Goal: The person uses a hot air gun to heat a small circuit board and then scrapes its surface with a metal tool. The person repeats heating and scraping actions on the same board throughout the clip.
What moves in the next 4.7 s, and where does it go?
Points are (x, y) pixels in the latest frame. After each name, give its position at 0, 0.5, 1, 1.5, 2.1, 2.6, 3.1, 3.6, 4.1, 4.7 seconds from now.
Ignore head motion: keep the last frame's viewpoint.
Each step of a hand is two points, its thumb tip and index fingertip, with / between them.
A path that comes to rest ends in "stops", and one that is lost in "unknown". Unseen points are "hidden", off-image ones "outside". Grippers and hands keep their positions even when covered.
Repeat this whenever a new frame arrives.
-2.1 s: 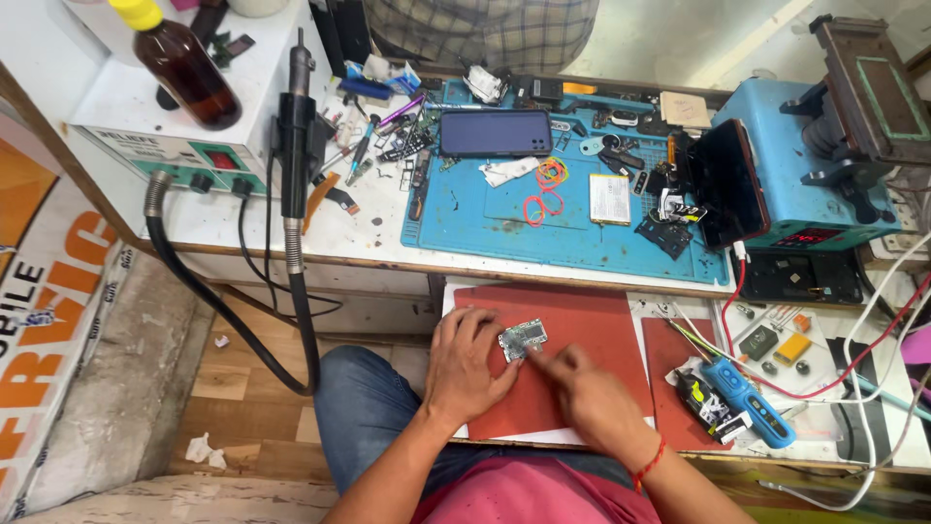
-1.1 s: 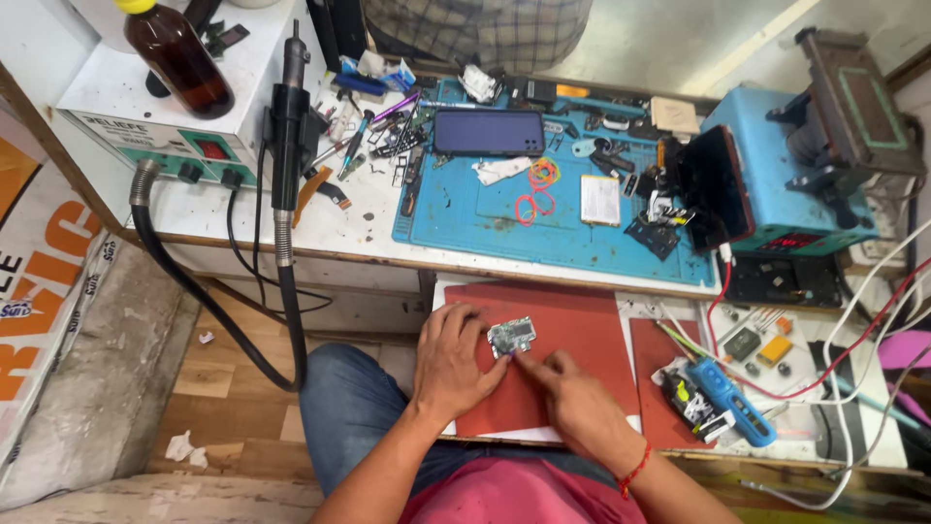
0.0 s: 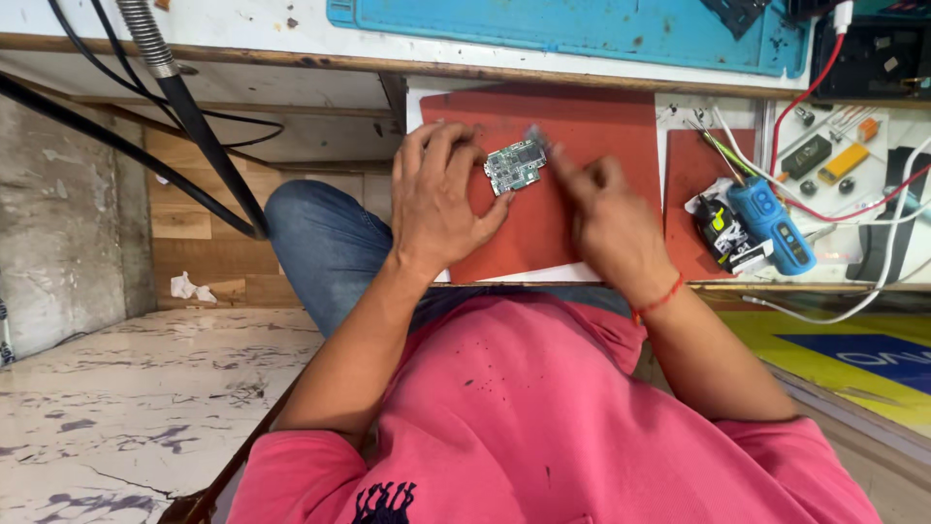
small scraping tool: (544, 144) (527, 174) (512, 182) (520, 181) (551, 147) (541, 136) (537, 151) (531, 167) (532, 184) (514, 178)
right hand: (578, 211)/(547, 166) (577, 214)/(541, 166) (576, 218)/(535, 176) (569, 217)/(535, 171) (583, 212)/(547, 164) (577, 206)/(546, 164) (578, 209)/(544, 160) (571, 218)/(540, 170) (559, 215)/(534, 171) (558, 220)/(531, 177)

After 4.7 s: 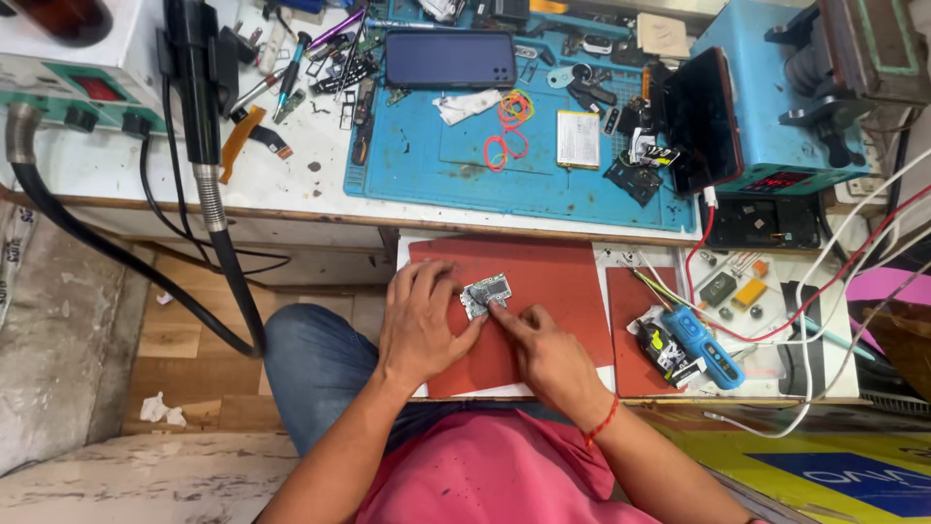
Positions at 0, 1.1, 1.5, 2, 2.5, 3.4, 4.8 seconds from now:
small scraping tool: (484, 300) (507, 271) (501, 291) (499, 280) (498, 268) (507, 270) (486, 303)
right hand: (522, 335)/(498, 299) (542, 340)/(507, 298) (534, 326)/(506, 291) (534, 323)/(505, 287) (530, 324)/(501, 287) (540, 319)/(514, 284) (521, 338)/(486, 291)

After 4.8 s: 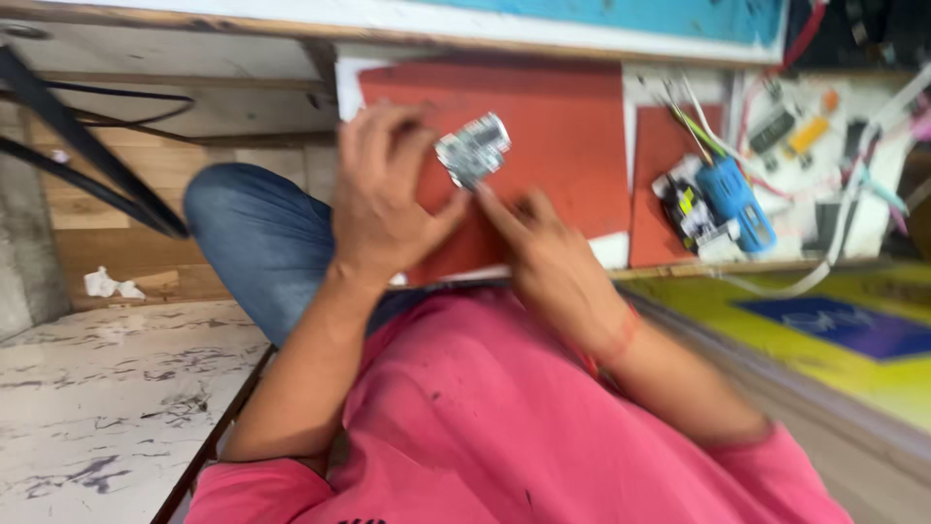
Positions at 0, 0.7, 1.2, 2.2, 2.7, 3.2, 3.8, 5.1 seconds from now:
small green circuit board: (473, 148) (469, 152) (470, 162) (463, 166) (466, 161) (463, 159) (466, 161) (470, 163)
small scraping tool: (471, 175) (468, 165) (482, 174) (486, 166) (489, 157) (470, 129) (480, 133) (491, 137)
left hand: (462, 183)/(433, 123) (454, 190)/(427, 158) (448, 197)/(429, 160) (450, 200)/(430, 162) (458, 197)/(423, 154) (461, 198)/(429, 161) (462, 201)/(429, 163) (459, 201)/(432, 156)
right hand: (516, 223)/(472, 156) (522, 207)/(484, 163) (558, 206)/(505, 165) (557, 208)/(498, 179) (531, 218)/(499, 168) (519, 226)/(494, 177) (529, 225)/(503, 178) (534, 220)/(499, 169)

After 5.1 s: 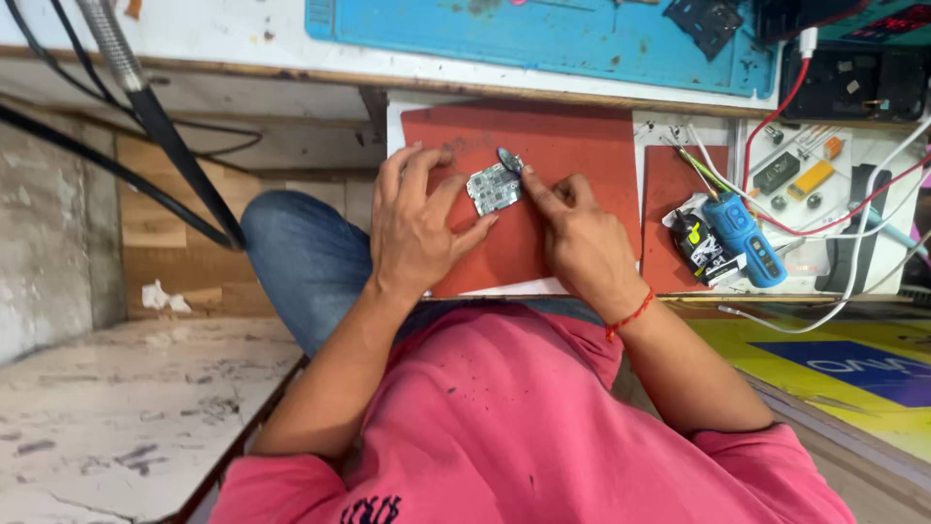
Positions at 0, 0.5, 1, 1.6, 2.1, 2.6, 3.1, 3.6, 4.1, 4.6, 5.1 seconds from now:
small green circuit board: (496, 186) (492, 184) (503, 193) (506, 205) (503, 205) (502, 204) (509, 196) (505, 192) (504, 187) (503, 181) (499, 189)
small scraping tool: (514, 164) (512, 165) (529, 164) (502, 217) (502, 217) (499, 214) (502, 207) (502, 212) (512, 203) (510, 195) (509, 187)
left hand: (487, 220)/(463, 181) (490, 223)/(465, 182) (495, 236)/(468, 190) (496, 238)/(470, 193) (491, 241)/(466, 200) (490, 239)/(464, 201) (497, 233)/(470, 200) (491, 226)/(470, 192) (490, 223)/(467, 187) (488, 220)/(470, 189) (490, 220)/(462, 175)
right hand: (555, 236)/(522, 192) (550, 233)/(520, 194) (567, 249)/(535, 210) (558, 252)/(518, 210) (547, 249)/(514, 212) (547, 246)/(513, 208) (552, 241)/(521, 208) (555, 242)/(517, 202) (551, 233)/(513, 192) stops

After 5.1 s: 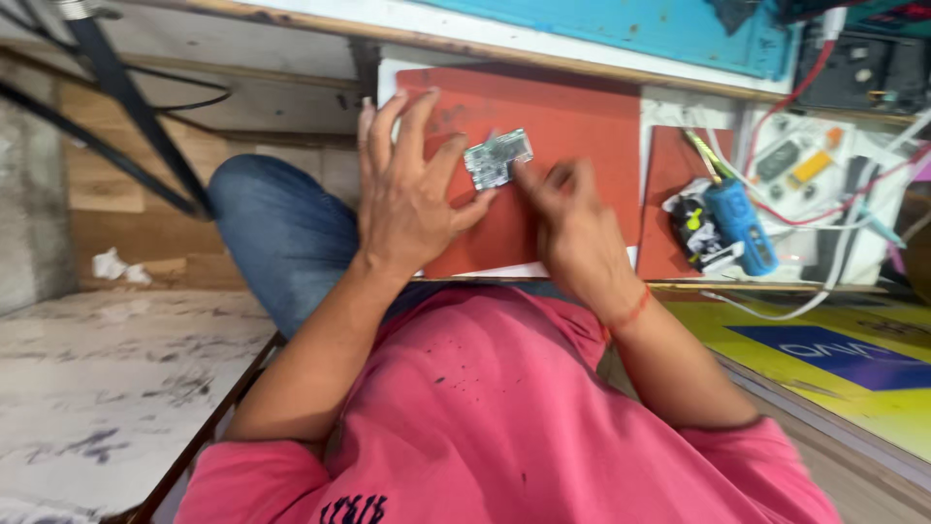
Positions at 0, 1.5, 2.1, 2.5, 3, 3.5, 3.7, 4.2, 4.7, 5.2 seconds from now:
small scraping tool: (508, 157) (506, 152) (509, 140) (504, 144) (508, 182) (488, 173) (513, 154) (509, 143) (512, 155) (511, 156)
right hand: (551, 218)/(516, 165) (547, 219)/(511, 168) (542, 218)/(517, 164) (534, 219)/(513, 163) (530, 217)/(511, 157) (549, 221)/(519, 175) (547, 218)/(522, 168) (547, 203)/(514, 155) (557, 216)/(524, 161) (550, 214)/(522, 168)

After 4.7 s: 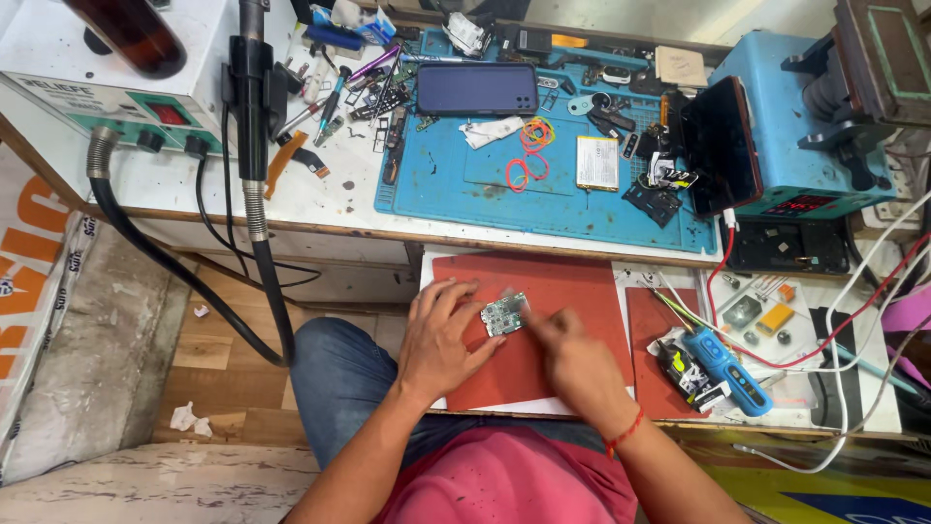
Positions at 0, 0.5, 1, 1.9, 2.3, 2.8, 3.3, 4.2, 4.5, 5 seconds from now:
small scraping tool: (516, 304) (516, 305) (516, 297) (508, 320) (494, 320) (501, 321) (499, 327) (505, 314) stops
right hand: (556, 350)/(525, 308) (550, 348)/(524, 314) (548, 334)/(525, 301) (533, 350)/(512, 320) (540, 355)/(502, 320) (541, 358)/(511, 324) (539, 360)/(504, 325) (552, 354)/(516, 320) (544, 350)/(504, 316) (543, 352)/(509, 316)

